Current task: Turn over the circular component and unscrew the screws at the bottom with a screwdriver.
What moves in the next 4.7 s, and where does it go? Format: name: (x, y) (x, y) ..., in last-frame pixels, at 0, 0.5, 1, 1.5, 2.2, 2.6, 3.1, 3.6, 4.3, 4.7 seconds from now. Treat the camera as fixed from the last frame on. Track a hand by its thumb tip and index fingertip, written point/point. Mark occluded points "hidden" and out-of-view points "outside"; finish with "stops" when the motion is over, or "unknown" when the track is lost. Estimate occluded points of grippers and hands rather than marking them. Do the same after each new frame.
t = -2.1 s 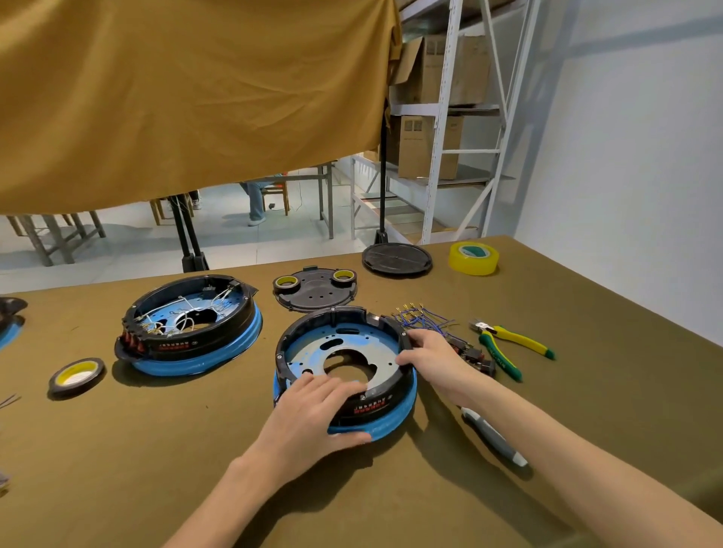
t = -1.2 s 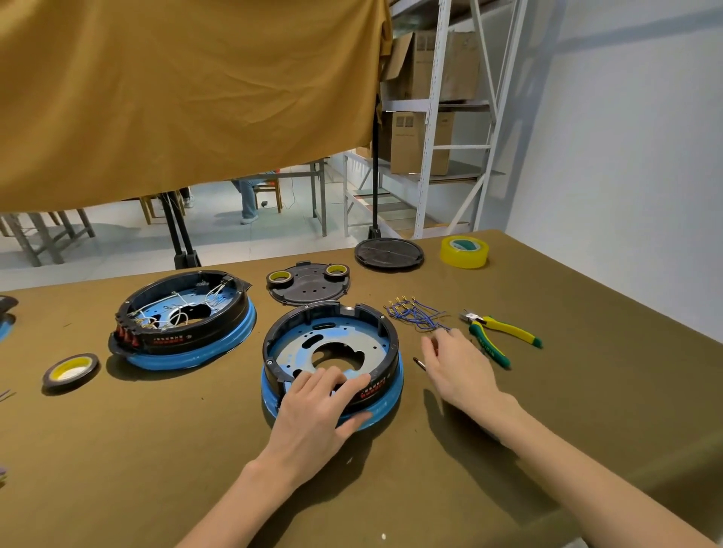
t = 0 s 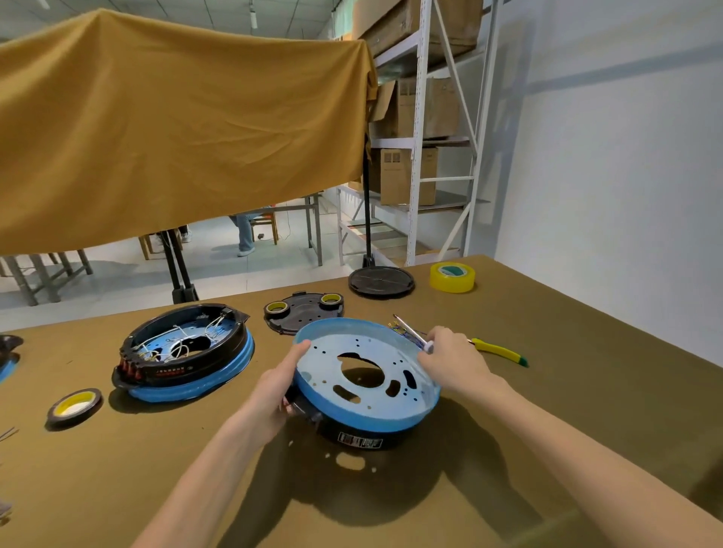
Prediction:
blue and black circular housing: (364, 382) (369, 390) (369, 392) (379, 394) (383, 400) (384, 402) (383, 398) (387, 403) (393, 409) (415, 422)
gray and white screwdriver: (423, 342) (359, 330) (352, 335) (338, 318) (336, 319) (327, 312) (325, 312) (323, 314) (322, 319) (336, 330)
left hand: (308, 341)/(312, 364) (311, 353)/(321, 368) (306, 355)/(322, 376) (320, 359)/(328, 378) (323, 361)/(334, 393) (322, 361)/(335, 393) (323, 363)/(323, 396) (320, 369)/(333, 398) (324, 367)/(335, 406) (339, 376)/(336, 419)
right hand: (424, 352)/(431, 348) (365, 324)/(368, 321) (359, 326)/(363, 328) (336, 297)/(351, 305) (330, 311)/(344, 305) (311, 296)/(331, 292) (318, 303)/(322, 289) (312, 302)/(315, 282) (307, 301)/(312, 288) (313, 299)/(331, 293)

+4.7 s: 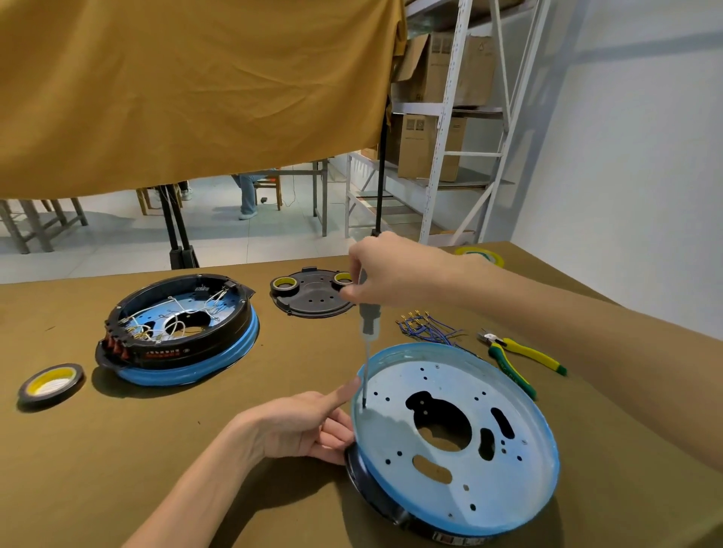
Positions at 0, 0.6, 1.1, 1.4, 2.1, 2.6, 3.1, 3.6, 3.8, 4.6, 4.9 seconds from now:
gray and white screwdriver: (371, 330) (394, 332) (386, 335) (377, 334) (380, 338) (378, 340) (385, 339) (387, 339) (380, 341) (383, 342) (374, 339)
right hand: (340, 286)/(360, 280) (388, 311)/(385, 286) (356, 312)/(380, 290) (365, 323)/(361, 287) (369, 323)/(364, 290) (373, 334)/(352, 296) (353, 313)/(373, 283) (349, 305)/(394, 294) (369, 333)/(358, 299) (360, 327)/(368, 291) (364, 335)/(352, 294)

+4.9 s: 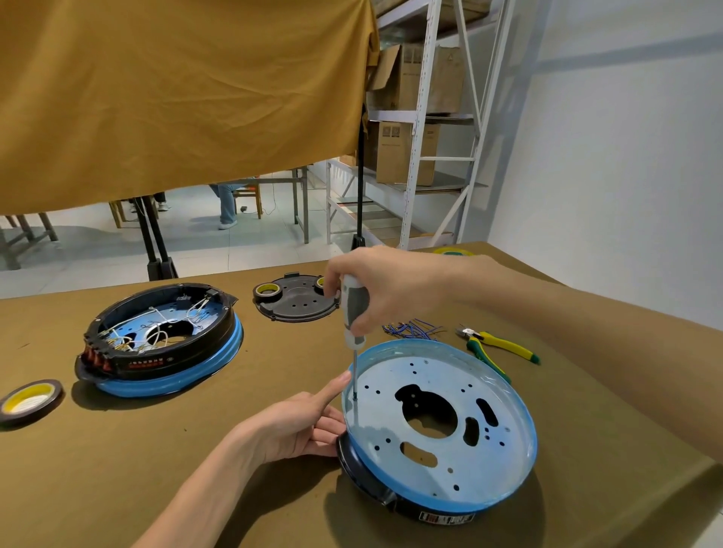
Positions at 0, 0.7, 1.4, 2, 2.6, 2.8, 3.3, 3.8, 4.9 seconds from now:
blue and black circular housing: (438, 431) (438, 432) (439, 430) (433, 418) (413, 413) stops
gray and white screwdriver: (355, 336) (361, 336) (363, 335) (375, 315) (369, 301) (367, 302) (347, 306) stops
left hand: (355, 373)/(352, 422) (356, 374)/(348, 422) (358, 375)/(347, 422) (340, 404)/(354, 412) (334, 395)/(348, 402) stops
right hand: (345, 332)/(332, 294) (351, 325)/(334, 293) (349, 319)/(343, 298) (350, 278)/(368, 268) (361, 279)/(362, 249) (347, 270)/(372, 258) (318, 266)/(356, 266) (333, 292)/(327, 255) (327, 287)/(338, 259)

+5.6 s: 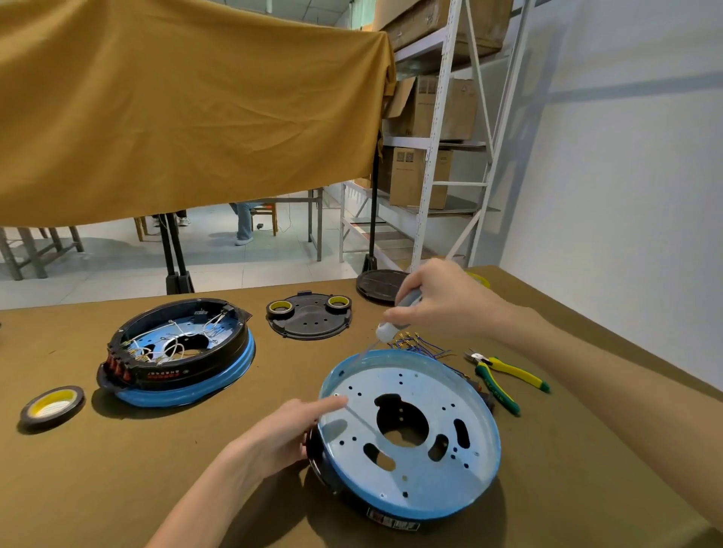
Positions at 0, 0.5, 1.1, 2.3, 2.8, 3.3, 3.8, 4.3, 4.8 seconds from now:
blue and black circular housing: (404, 437) (339, 403) (347, 394) (378, 410) stops
gray and white screwdriver: (386, 331) (435, 356) hidden hidden hidden hidden hidden hidden hidden
left hand: (350, 398)/(346, 414) (285, 384)/(287, 395) (289, 377)/(285, 398) (304, 393)/(301, 430) (305, 393)/(302, 429) (306, 396)/(300, 429) stops
right hand: (381, 312)/(393, 311) (447, 358)/(452, 359) (430, 358)/(419, 349) (303, 395)/(307, 400) (316, 399)/(311, 401) (313, 402)/(308, 400) (302, 401)/(304, 398) (302, 404)/(305, 402) (308, 400)/(309, 402)

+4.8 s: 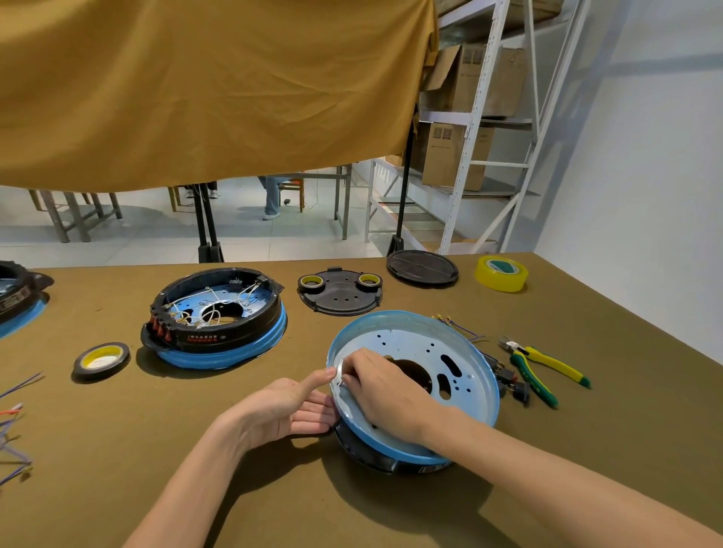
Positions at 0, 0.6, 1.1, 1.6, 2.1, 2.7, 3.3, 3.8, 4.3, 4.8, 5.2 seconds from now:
blue and black circular housing: (413, 391) (383, 374) (361, 344) (361, 344) (362, 344) (360, 344) (361, 344) (371, 347) (383, 339) stops
gray and white screwdriver: hidden hidden (462, 366) (462, 366) (464, 412) (486, 438) stops
long silver screw: (340, 373) (438, 323) (446, 387) (450, 387) (450, 387) (474, 389) (488, 385) (495, 391) (506, 400) stops
small silver nut: hidden hidden hidden hidden hidden hidden hidden hidden hidden (347, 374) (325, 355)
left hand: (341, 374)/(332, 404) (319, 350)/(313, 383) (311, 348)/(304, 376) (313, 347)/(304, 375) (313, 347)/(305, 373) (312, 347)/(305, 374) (313, 346)/(307, 374) (327, 354)/(323, 385) (334, 390)/(343, 380) (341, 379)/(344, 371) (314, 359)/(315, 352)
right hand: (342, 375)/(343, 377) (448, 326)/(449, 328) (453, 396)/(447, 394) (455, 368)/(463, 357) (433, 415)/(449, 418) (475, 383)/(478, 384) (490, 379)/(492, 383) (493, 375)/(498, 376) (379, 389)/(368, 334) (386, 385)/(379, 335) (387, 387)/(379, 338)

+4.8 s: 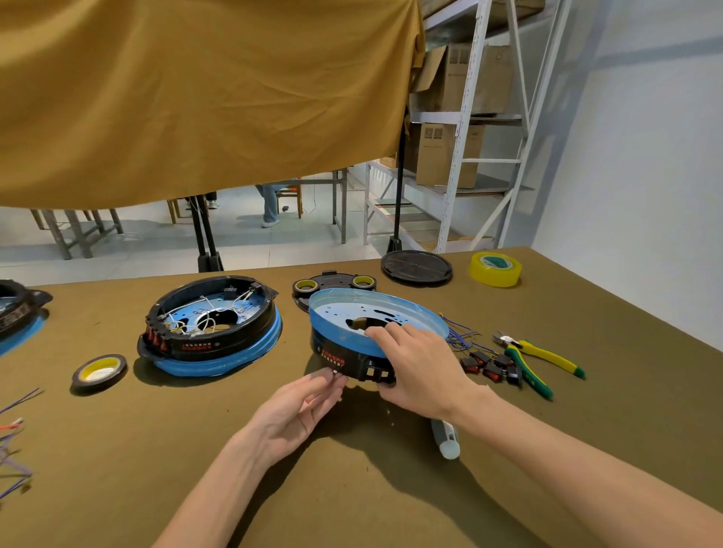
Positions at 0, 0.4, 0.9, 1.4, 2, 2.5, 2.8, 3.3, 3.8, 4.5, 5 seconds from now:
blue and black circular housing: (375, 336) (377, 335) (366, 350) (366, 350) (367, 350) (353, 360) (354, 361) (351, 348) (362, 339) (375, 333) (377, 318)
gray and white screwdriver: (445, 437) (445, 437) (445, 437) (445, 437) (445, 437) (470, 352) (411, 367) (388, 340) (399, 326) (398, 371) (447, 303)
small silver nut: (336, 374) (313, 356) (360, 366) hidden hidden hidden (498, 389) (498, 389) (498, 389) (498, 389) hidden
left hand: (332, 380)/(337, 372) (306, 361)/(307, 355) (354, 374)/(357, 362) (381, 397)/(376, 373) (381, 399)/(371, 387) (305, 359)/(279, 349) (315, 374)/(289, 373) (298, 352)/(296, 360) (333, 375)/(326, 374) (320, 359)/(324, 358) (334, 330)/(330, 303)
right hand: (378, 384)/(369, 334) (379, 386)/(368, 338) (364, 364)/(357, 357) (442, 359)/(442, 363) (431, 387)/(451, 385) (446, 364)/(451, 358) (392, 378)/(403, 368) (357, 364)/(376, 339) (378, 340)/(387, 337) (362, 405)/(377, 374) (400, 327)/(415, 331)

